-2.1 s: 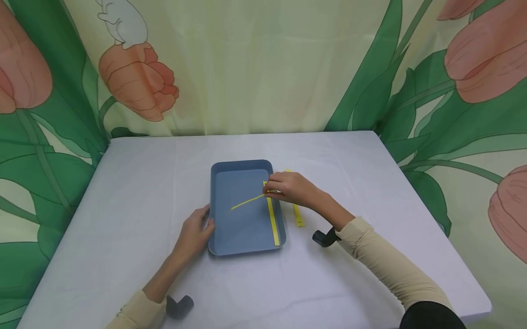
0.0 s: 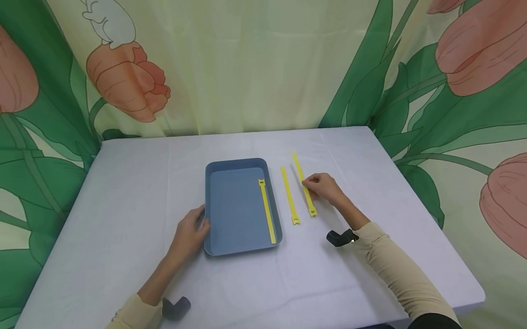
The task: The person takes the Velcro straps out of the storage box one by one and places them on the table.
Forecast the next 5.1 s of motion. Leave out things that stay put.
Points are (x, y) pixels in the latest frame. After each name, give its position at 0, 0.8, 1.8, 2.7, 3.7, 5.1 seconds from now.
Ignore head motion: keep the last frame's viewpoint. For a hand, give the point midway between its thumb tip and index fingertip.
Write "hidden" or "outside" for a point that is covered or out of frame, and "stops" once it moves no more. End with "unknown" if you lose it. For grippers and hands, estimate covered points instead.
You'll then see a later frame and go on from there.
yellow Velcro strap: (268, 210) (268, 210) (268, 210) (268, 210) (269, 225) (258, 214)
right hand: (307, 184) (307, 192) (306, 179) (263, 176) (249, 192) (247, 183)

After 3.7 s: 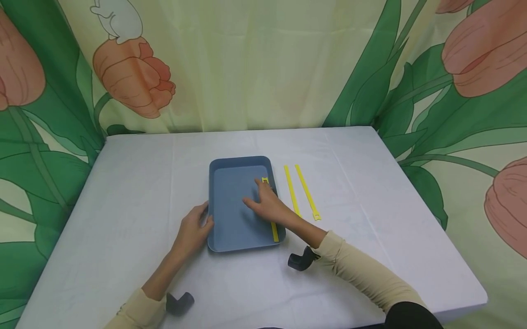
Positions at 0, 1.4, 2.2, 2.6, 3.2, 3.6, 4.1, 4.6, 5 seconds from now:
yellow Velcro strap: (273, 223) (262, 212) (253, 209) (252, 203) (247, 204) stops
right hand: (253, 189) (251, 181) (247, 176) (248, 175) (248, 183) (246, 192) (246, 198) (243, 205) (243, 205)

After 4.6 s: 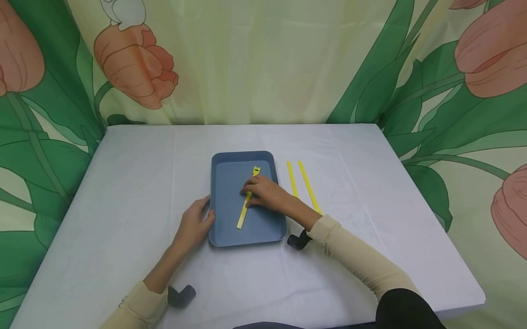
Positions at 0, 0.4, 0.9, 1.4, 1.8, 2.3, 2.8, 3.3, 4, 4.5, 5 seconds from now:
yellow Velcro strap: (248, 197) (246, 197) (245, 197) (245, 198) (246, 199) (243, 195) (252, 186) (276, 174) (291, 165) (303, 167) (311, 174)
right hand: (245, 201) (245, 201) (245, 201) (247, 201) (248, 201) (245, 196) (255, 186) (279, 175) (294, 168) (304, 164) (313, 168)

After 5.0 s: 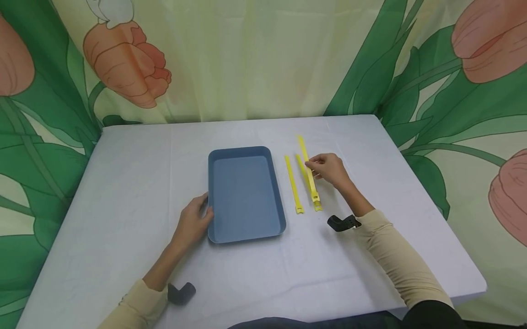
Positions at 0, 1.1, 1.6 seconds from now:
yellow Velcro strap: (309, 168) (320, 179) (319, 181)
right hand: (310, 163) (323, 176) (322, 177)

